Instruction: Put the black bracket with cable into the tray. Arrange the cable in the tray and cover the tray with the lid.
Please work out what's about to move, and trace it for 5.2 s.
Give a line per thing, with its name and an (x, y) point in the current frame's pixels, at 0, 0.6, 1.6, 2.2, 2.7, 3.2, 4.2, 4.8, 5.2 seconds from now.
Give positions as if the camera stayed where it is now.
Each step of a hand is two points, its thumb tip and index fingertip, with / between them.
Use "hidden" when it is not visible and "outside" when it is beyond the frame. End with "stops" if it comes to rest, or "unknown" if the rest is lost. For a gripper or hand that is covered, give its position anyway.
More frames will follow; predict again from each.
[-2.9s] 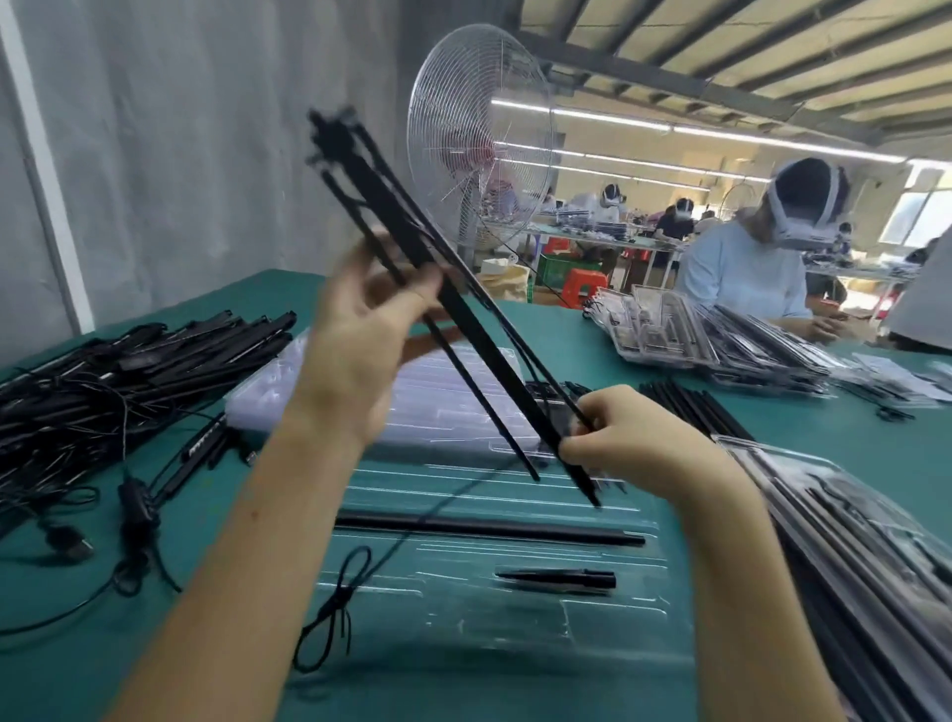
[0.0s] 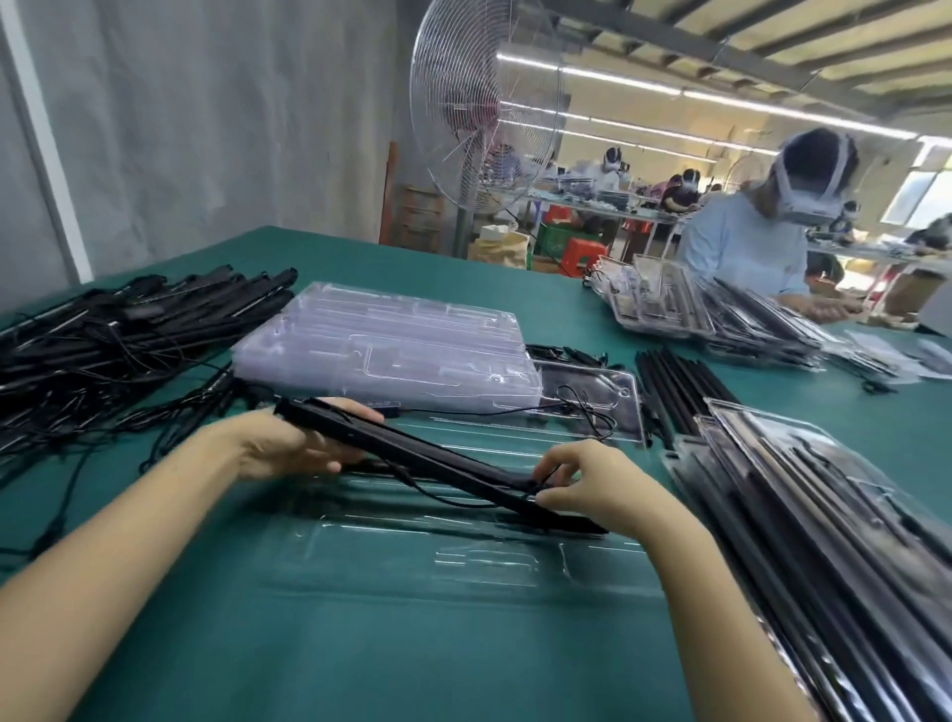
black bracket with cable: (434, 464) (448, 494) (479, 509) (496, 509) (490, 507) (489, 509) (491, 508) (472, 502) (477, 506)
left hand: (330, 462)/(356, 443) (262, 436)/(331, 429) (382, 494)/(382, 477) (426, 494)/(426, 491) (417, 494)/(420, 473) (418, 495)/(420, 476) (423, 493)/(437, 500) stops
right hand: (532, 496)/(528, 482) (565, 464)/(565, 466) (600, 470)/(608, 476) (586, 484)/(577, 488) (578, 498)/(575, 482) (584, 491)/(581, 494) (646, 541)/(665, 529) (414, 398)/(421, 368) (505, 327)/(510, 321)

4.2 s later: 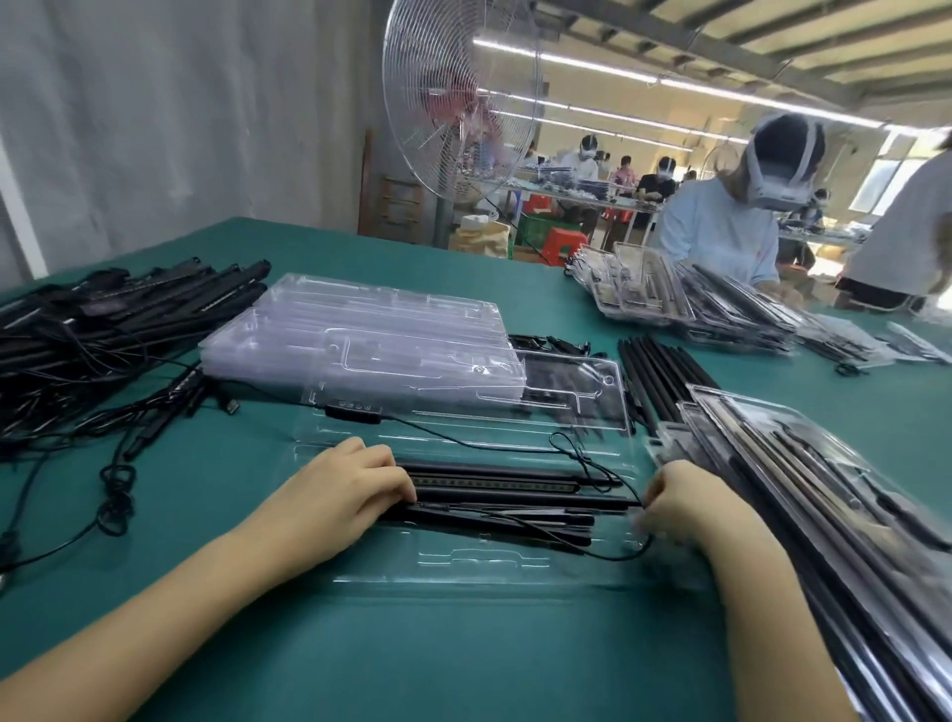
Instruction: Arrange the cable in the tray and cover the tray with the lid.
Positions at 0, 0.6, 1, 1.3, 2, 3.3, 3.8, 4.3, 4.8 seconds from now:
black bracket with cable: (476, 502) (455, 496) (461, 500) (465, 495) (455, 492) (490, 505) (483, 503) stops
left hand: (405, 489)/(420, 495) (400, 488)/(418, 494) (401, 483)/(421, 489) (397, 485)/(422, 491) (479, 564)/(489, 540) (482, 510)/(495, 483) (483, 510)/(503, 488) (494, 521)/(498, 497) (490, 519)/(500, 493)
right hand: (631, 528)/(650, 515) (394, 391)/(400, 360) (486, 316)/(491, 310) (500, 557)/(489, 530) (473, 573)/(489, 549) (712, 487)/(688, 488) (709, 467)/(728, 466) (753, 441)/(728, 405) (782, 443)/(685, 407)

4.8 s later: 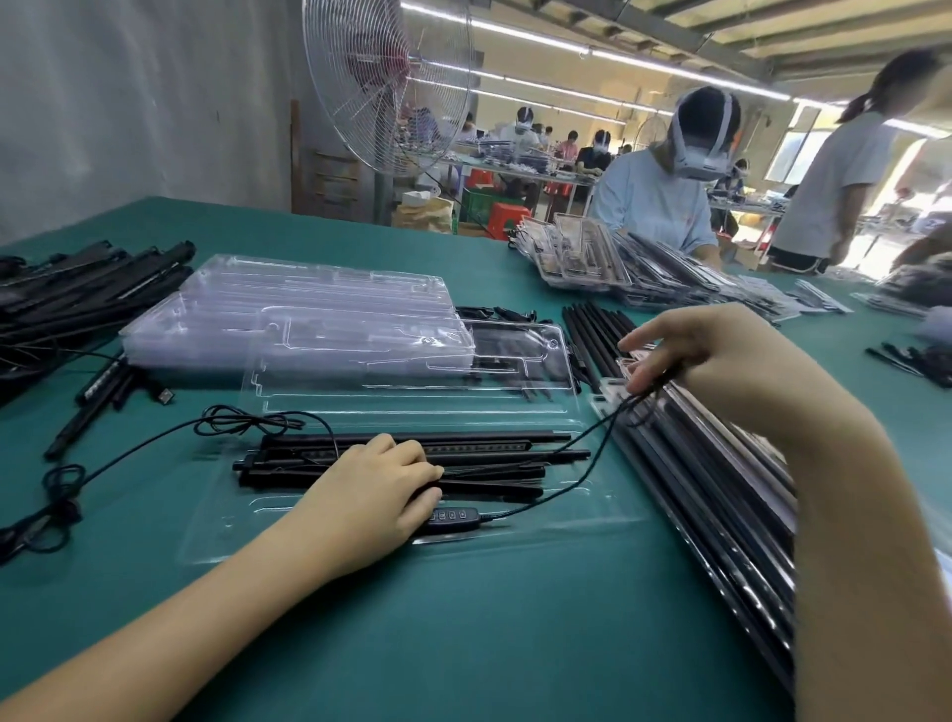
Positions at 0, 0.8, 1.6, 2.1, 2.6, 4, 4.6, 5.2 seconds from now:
black bracket with cable: (434, 463) (427, 461) (402, 457) (383, 463) (401, 462) (414, 464) (393, 462) (383, 464)
left hand: (448, 479)/(456, 456) (447, 479)/(468, 452) (513, 480)/(506, 479) (529, 441)/(522, 449) (546, 439)/(547, 454) (549, 484)/(528, 477) (498, 459)/(507, 460) (502, 478)/(505, 472)
right hand: (704, 381)/(619, 355) (554, 424)/(543, 429) (520, 461)/(535, 473) (596, 513)/(589, 500) (551, 497)/(588, 445) (560, 470)/(588, 502) (559, 473)/(564, 474) (545, 515)/(541, 493)

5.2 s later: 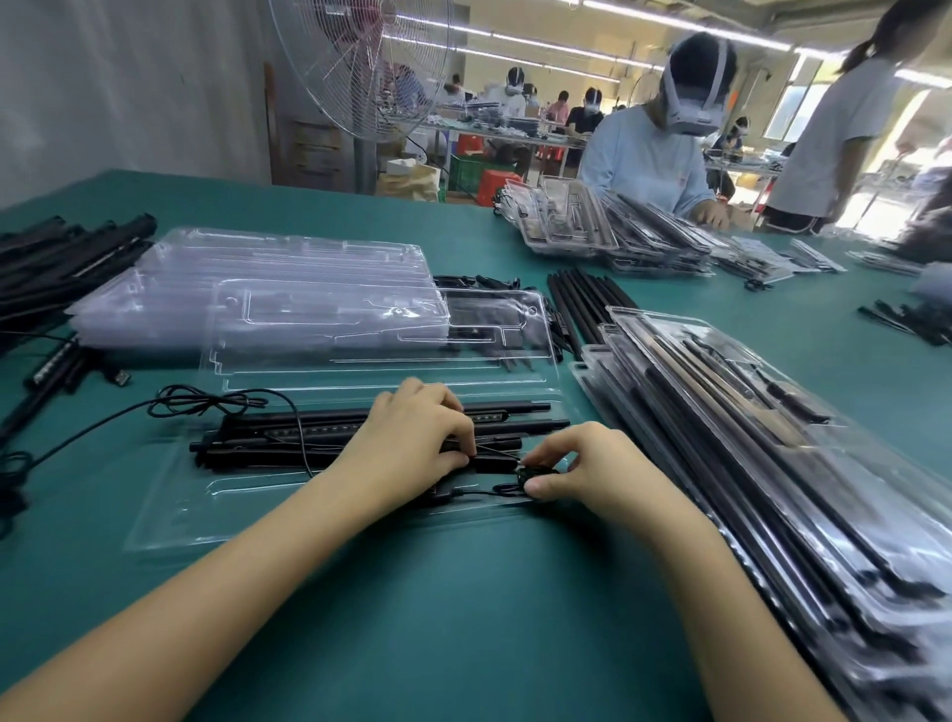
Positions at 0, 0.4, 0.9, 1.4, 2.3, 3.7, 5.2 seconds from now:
black bracket with cable: (350, 441) (349, 440) (378, 440) (380, 438) (370, 446) (379, 438) (373, 445)
left hand: (474, 450)/(479, 445) (467, 457)/(457, 417) (525, 513)/(549, 459) (534, 517)/(541, 465) (239, 441)/(181, 449) (519, 512)/(527, 441) (523, 518)/(541, 456)
right hand: (519, 487)/(516, 464) (519, 494)/(531, 461) (557, 489)/(541, 472) (531, 481)/(527, 468) (521, 480)/(520, 456) (521, 487)/(527, 457) (577, 443)/(579, 441)

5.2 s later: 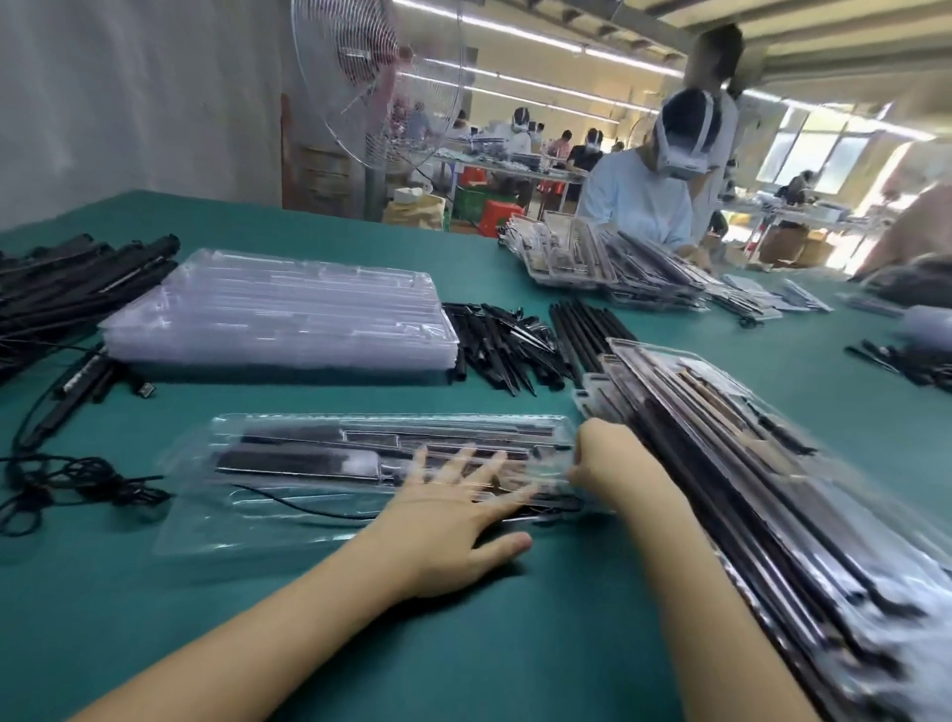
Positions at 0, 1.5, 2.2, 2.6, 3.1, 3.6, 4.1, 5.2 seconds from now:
black bracket with cable: (387, 462) (363, 458) (276, 427) (278, 427) (282, 420) (324, 422) (373, 411) (433, 370)
clear plastic tray with hinged lid: (379, 476) (350, 480) (276, 447) (269, 448) (265, 443) (320, 434) (380, 425) (439, 385)
left hand: (528, 537)/(546, 478) (440, 538)/(479, 477) (349, 462)/(364, 445) (348, 475)/(370, 466) (318, 499)/(382, 441) (306, 469)/(350, 432) (367, 478)/(371, 462) (457, 401)/(448, 406)
right hand: (579, 467)/(581, 465) (563, 486)/(586, 489) (485, 445)/(491, 451) (490, 457)/(498, 451) (485, 460)/(497, 453) (464, 427)/(448, 454) (383, 441)/(393, 439) (431, 402)/(439, 401)

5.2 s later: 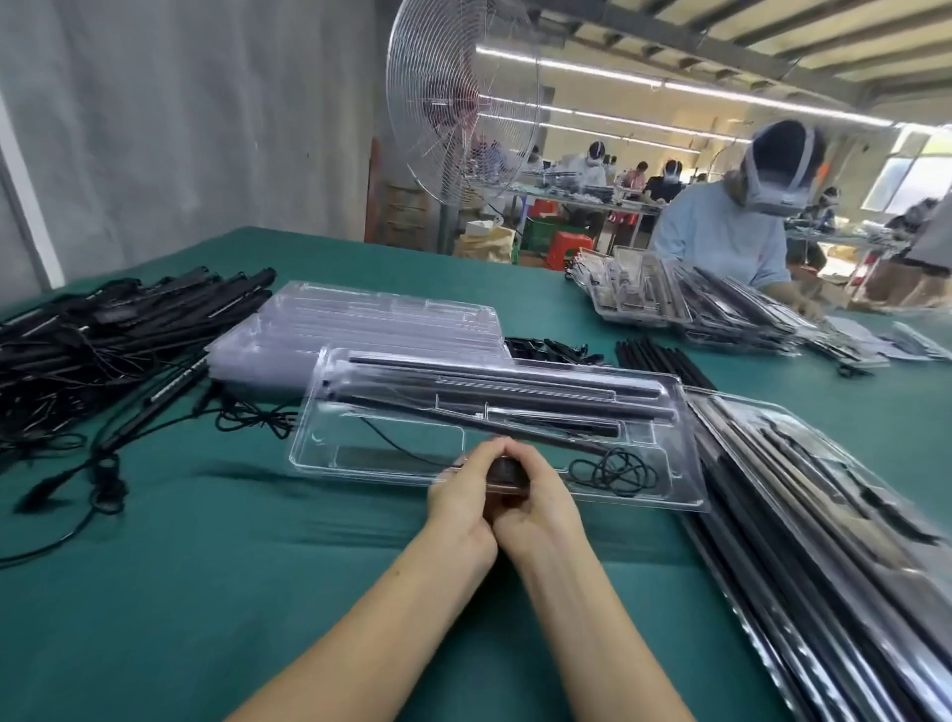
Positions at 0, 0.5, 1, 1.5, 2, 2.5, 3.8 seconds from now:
black bracket with cable: (491, 408) (489, 415) (493, 415) (496, 410) (540, 384) (527, 382) (446, 493)
clear plastic tray with hinged lid: (495, 424) (496, 432) (495, 433) (495, 430) (539, 409) (529, 411) (469, 497)
left hand: (512, 442)/(503, 447) (502, 451)/(499, 447) (495, 451)/(496, 448) (481, 439)/(484, 440) (321, 370)/(372, 385) (257, 360)/(268, 370) (469, 464)/(474, 492)
right hand: (487, 442)/(494, 441) (479, 453)/(488, 452) (474, 454)/(491, 452) (480, 444)/(486, 446) (531, 423)/(528, 426) (533, 426)/(527, 422) (534, 420)/(520, 433)

